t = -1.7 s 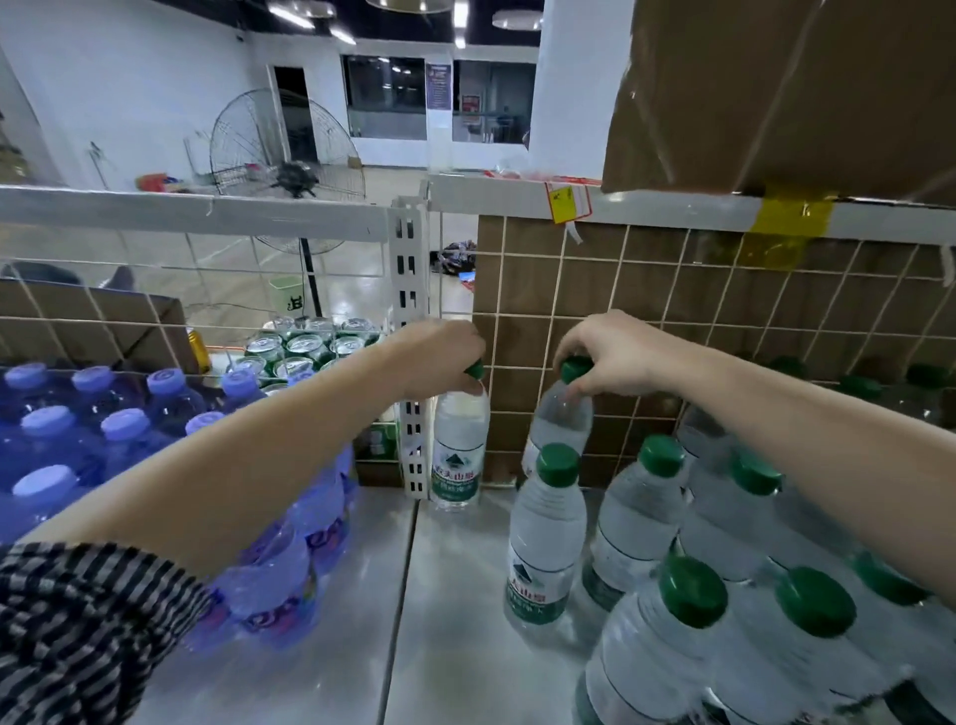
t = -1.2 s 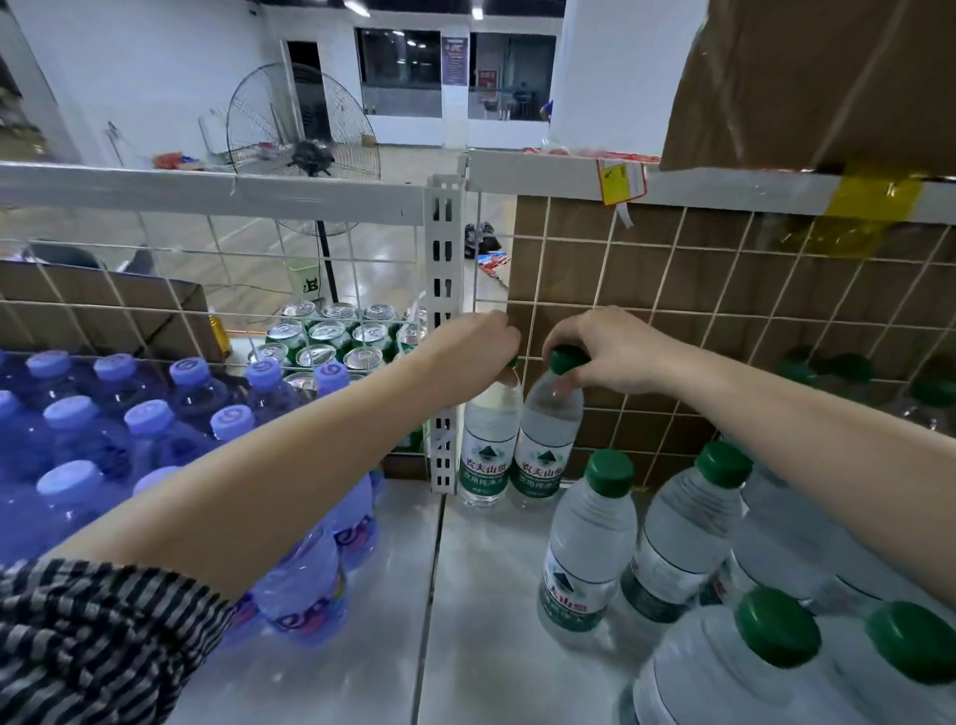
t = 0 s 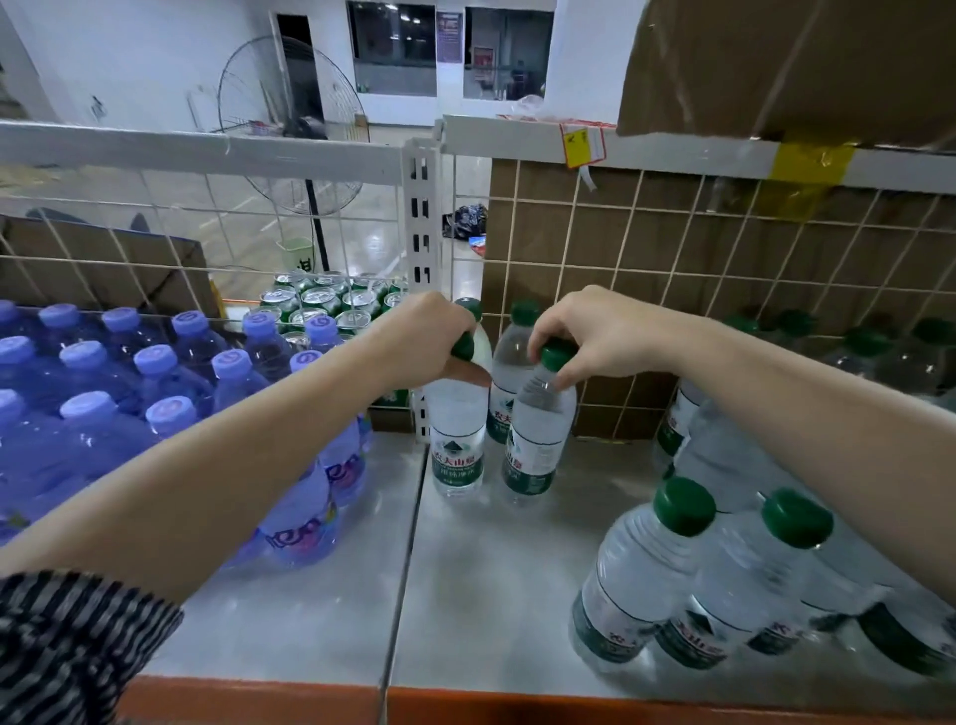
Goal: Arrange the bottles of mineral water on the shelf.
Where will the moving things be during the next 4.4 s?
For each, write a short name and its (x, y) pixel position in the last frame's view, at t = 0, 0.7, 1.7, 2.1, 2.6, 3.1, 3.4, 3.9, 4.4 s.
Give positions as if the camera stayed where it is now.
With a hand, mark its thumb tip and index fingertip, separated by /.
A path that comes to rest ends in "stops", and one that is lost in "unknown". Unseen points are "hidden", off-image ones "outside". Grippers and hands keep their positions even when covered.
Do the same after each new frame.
green-capped water bottle: (457, 419) (458, 412) (464, 357) stops
green-capped water bottle: (639, 580) (639, 580) (623, 571) (479, 481) (452, 453) (447, 452) (449, 476) stops
green-capped water bottle: (739, 586) (739, 586) (731, 587) (564, 484) (516, 464) (511, 456) (515, 464) stops
green-capped water bottle: hidden hidden (725, 359) (725, 359) (725, 359) (725, 359) (725, 359) (729, 371) (684, 369)
green-capped water bottle: hidden hidden (784, 350) (784, 350) (784, 350) (784, 350) (784, 350) (788, 373) (766, 366)
left hand: (497, 384)/(451, 348) (478, 365)/(467, 324) (694, 549)/(681, 492) (502, 449)/(487, 416) (460, 410)/(475, 375) (454, 410)/(479, 367) (531, 360)/(524, 348) (735, 343)/(748, 323) (685, 336)/(688, 321)
right hand: (546, 383)/(524, 357) (522, 378)/(505, 346) (756, 556)/(771, 528) (577, 441)/(591, 422) (520, 424)/(509, 399) (510, 421)/(513, 390) (551, 397)/(548, 360) (811, 351)/(792, 328) (765, 339)/(755, 319)

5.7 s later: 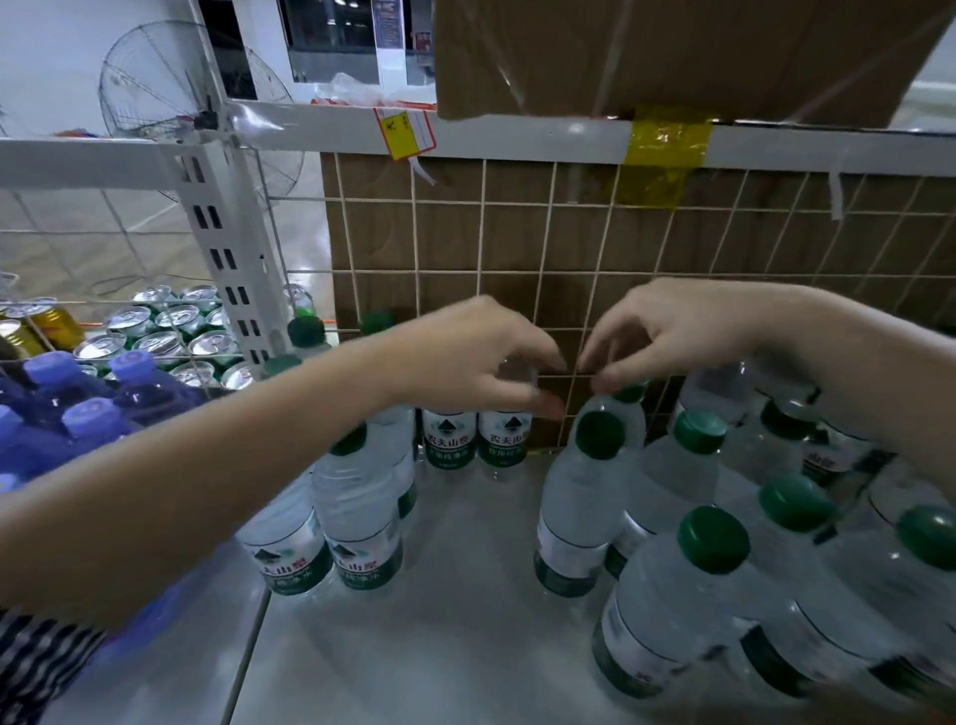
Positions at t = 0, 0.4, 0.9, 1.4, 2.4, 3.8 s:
green-capped water bottle: (580, 505) (533, 481) (445, 442) (444, 440) hidden hidden
green-capped water bottle: (620, 426) (587, 443) (514, 439) (510, 441) (538, 432) (538, 432)
green-capped water bottle: (665, 605) (665, 605) (665, 605) (665, 605) (469, 512) (440, 491)
green-capped water bottle: (669, 478) (669, 478) (669, 478) (669, 478) (559, 484) (510, 492)
left hand: (558, 403)/(565, 373) (543, 441)/(536, 410) (464, 408)/(466, 366) (450, 402)/(458, 355) (503, 489)/(501, 445) (446, 468)/(434, 423)
right hand: (588, 386)/(575, 371) (584, 398)/(574, 371) (510, 388)/(498, 353) (512, 416)/(506, 372) (559, 464)/(557, 425) (483, 450)/(522, 431)

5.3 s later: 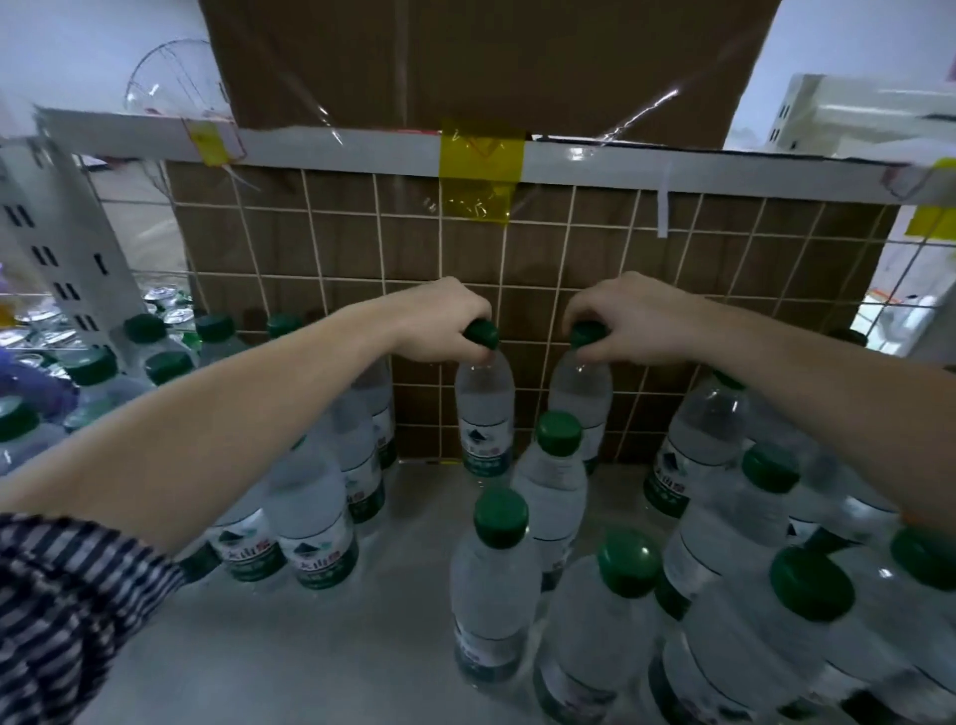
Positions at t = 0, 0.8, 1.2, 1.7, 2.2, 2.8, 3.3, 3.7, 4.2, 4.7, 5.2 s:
green-capped water bottle: (484, 401) (407, 397) (410, 400) (412, 354) stops
green-capped water bottle: (580, 396) (470, 404) (466, 402) (476, 355) stops
green-capped water bottle: (493, 586) (493, 586) (493, 586) (494, 585) (403, 449) (403, 444) (397, 443) (401, 406) stops
green-capped water bottle: (548, 493) (548, 493) (548, 493) (557, 487) (485, 452) (462, 443) (459, 445) (477, 402) stops
green-capped water bottle: (597, 628) (597, 628) (597, 628) (597, 628) (597, 628) (597, 628) (597, 628) (597, 628) (580, 614) (445, 540) (385, 502)
green-capped water bottle: (747, 643) (747, 643) (747, 643) (747, 643) (747, 643) (747, 643) (747, 643) (747, 643) (730, 636) (575, 557) (461, 495)
left hand: (493, 357)/(479, 347) (404, 341)/(411, 329) (419, 354)/(395, 325) (527, 582)/(514, 509) (434, 415)/(397, 383) (408, 387)/(410, 360) (412, 388)/(406, 354) (527, 464)/(527, 409) (669, 601)/(620, 574) (483, 492)/(438, 482) (407, 448)/(368, 414)
right hand: (569, 358)/(561, 331) (465, 360)/(460, 326) (478, 360)/(468, 312) (534, 465)/(537, 435) (468, 404)/(492, 389) (455, 406)/(463, 375) (455, 406)/(475, 379) (620, 463)/(615, 421) (767, 635)/(753, 535) (572, 523)/(580, 465) (427, 455)/(445, 408)

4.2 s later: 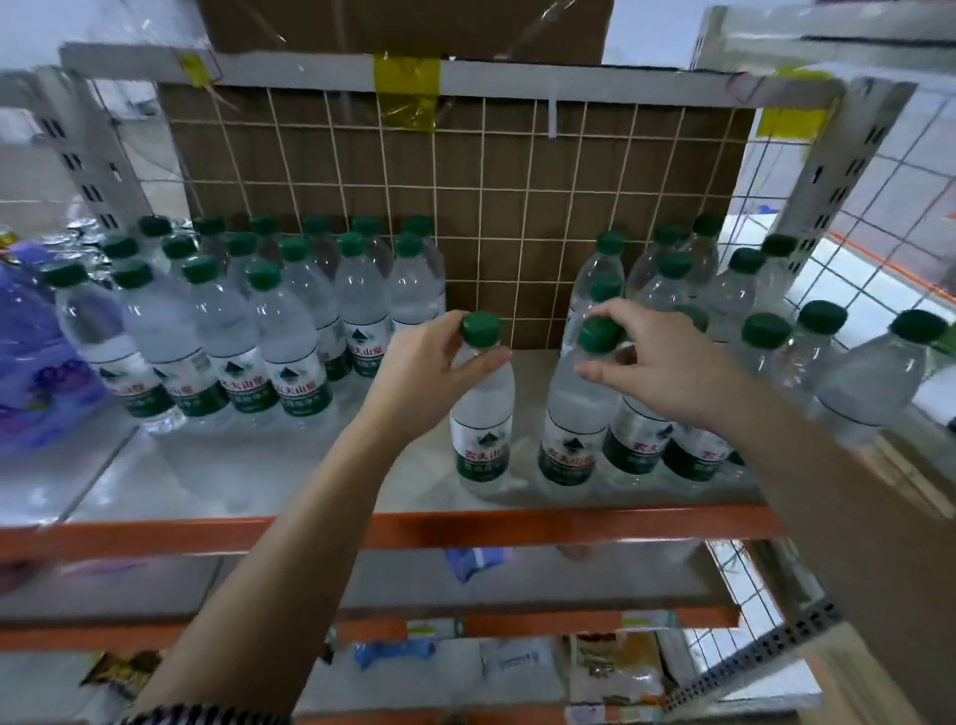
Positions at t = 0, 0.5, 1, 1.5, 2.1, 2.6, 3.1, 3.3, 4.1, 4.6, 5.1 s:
green-capped water bottle: (288, 341) (288, 341) (288, 341) (288, 341) (287, 343) (302, 367) (302, 367) (302, 367) (302, 367) (302, 367) hidden
green-capped water bottle: (481, 401) (386, 359) (342, 340) (334, 337) (341, 340) (351, 357) stops
green-capped water bottle: (578, 404) (481, 370) (403, 340) (404, 341) (405, 350) stops
green-capped water bottle: (595, 284) (595, 284) (595, 284) (595, 284) (595, 284) (595, 284) (595, 284) (599, 276) (463, 272) stops
green-capped water bottle: (653, 265) (653, 265) (653, 265) (653, 265) (653, 265) (653, 265) (653, 265) (649, 265) (512, 281) stops
left hand: (509, 345)/(489, 346) (403, 305)/(376, 307) (356, 293)/(328, 273) (338, 300)/(330, 255) (289, 307)/(280, 273) (404, 228)/(399, 232) (615, 243)/(624, 213) (617, 261)/(616, 249) (478, 246)/(457, 225) (476, 244)/(448, 226) (477, 237)/(462, 220)
right hand: (571, 365)/(576, 318) (463, 322)/(474, 292) (369, 292)/(384, 267) (371, 295)/(380, 266) (312, 299)/(318, 269) (443, 213)/(444, 205) (667, 230)/(665, 215) (654, 252)/(650, 237) (520, 243)/(505, 223) (505, 254)/(498, 221) (524, 241)/(511, 210)

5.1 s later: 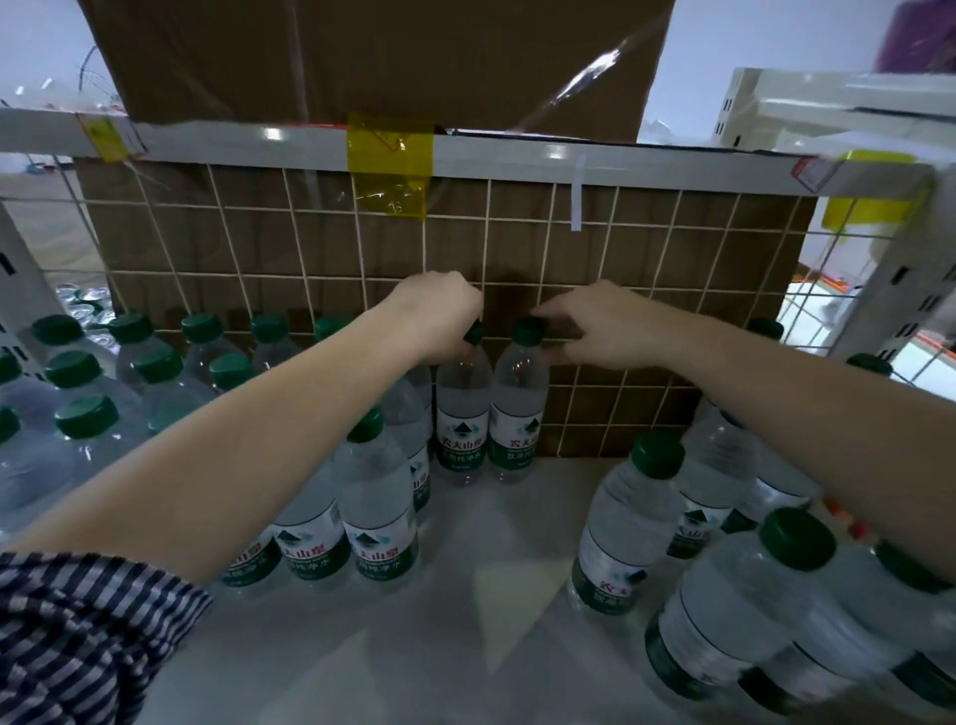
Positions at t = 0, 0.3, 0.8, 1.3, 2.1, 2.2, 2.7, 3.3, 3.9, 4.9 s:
green-capped water bottle: (463, 404) (520, 446) (520, 446) hidden hidden hidden hidden hidden hidden hidden
green-capped water bottle: (517, 401) (518, 347) (518, 347) (518, 347) (518, 347) (518, 347) (518, 347) (518, 347) (518, 347) hidden
green-capped water bottle: (627, 526) (627, 526) (552, 500) (460, 443) (455, 444) (455, 452) (605, 573) (605, 573) hidden hidden
green-capped water bottle: (710, 486) (710, 486) (646, 468) (523, 442) (526, 442) (517, 433) stops
green-capped water bottle: (732, 605) (732, 605) (732, 605) (732, 605) (732, 605) (732, 605) (716, 599) (579, 541) (448, 481) hidden
green-capped water bottle: (836, 635) (836, 635) (836, 635) (836, 635) (836, 635) (836, 635) (796, 600) (680, 551) (521, 488) (530, 500)
green-capped water bottle: hidden hidden (741, 402) (741, 402) (741, 402) (741, 402) (741, 402) (741, 402) (741, 402) (761, 399)
green-capped water bottle: hidden hidden hidden hidden (851, 393) (851, 393) (851, 393) (851, 393) (851, 393) (850, 439)
left hand: (477, 345)/(459, 324) (677, 437)/(672, 393) (569, 455)/(559, 420) (470, 393)/(475, 355) (471, 393)/(472, 359) (470, 388)/(458, 355) (907, 620)/(829, 515) (651, 521)/(619, 489) (461, 442)/(465, 398) (790, 348)/(803, 314)
right hand: (539, 357)/(522, 312) (689, 420)/(667, 387) (641, 432)/(645, 408) (519, 399)/(525, 382) (533, 408)/(525, 357) (567, 413)/(557, 358) (924, 622)/(866, 541) (715, 538)/(707, 501) (506, 447)/(504, 415) (856, 384)/(847, 362)

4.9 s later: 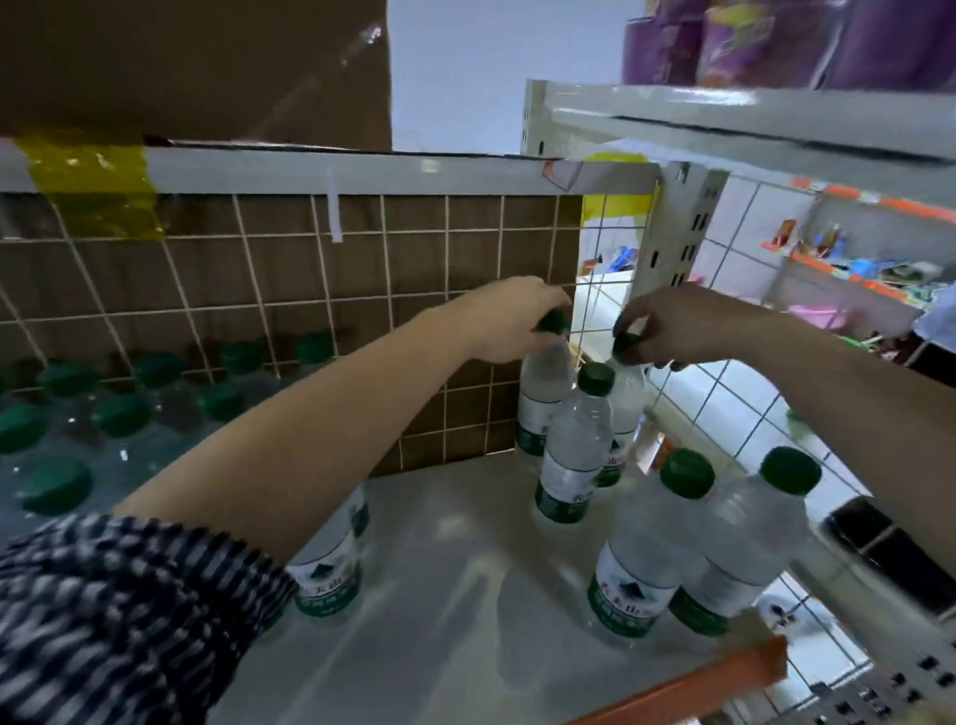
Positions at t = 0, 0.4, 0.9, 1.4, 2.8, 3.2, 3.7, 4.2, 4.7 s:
green-capped water bottle: (545, 386) (526, 385) (390, 414) (387, 413) (396, 435) hidden hidden hidden hidden
green-capped water bottle: (620, 411) (610, 383) (460, 401) (439, 404) (425, 367) stops
green-capped water bottle: (575, 445) (575, 445) (575, 445) (575, 445) (497, 450) (394, 459) (389, 462) (381, 461) (393, 489)
green-capped water bottle: (647, 546) (647, 546) (647, 546) (647, 546) (617, 508) (475, 447) (454, 443) (450, 444) (456, 458)
left hand: (558, 335)/(571, 303) (537, 340)/(530, 322) (395, 357)/(396, 333) (392, 365)/(397, 335) (523, 396)/(489, 384) (409, 401)/(390, 388) (410, 412)/(396, 374) (399, 414)/(404, 366) (452, 394)/(458, 353)
right hand: (617, 361)/(615, 341) (592, 359)/(602, 346) (460, 358)/(467, 346) (432, 360)/(434, 342) (596, 453)/(614, 438) (476, 410)/(462, 378) (451, 397)/(434, 364) (446, 407)/(434, 358) (605, 376)/(596, 346)

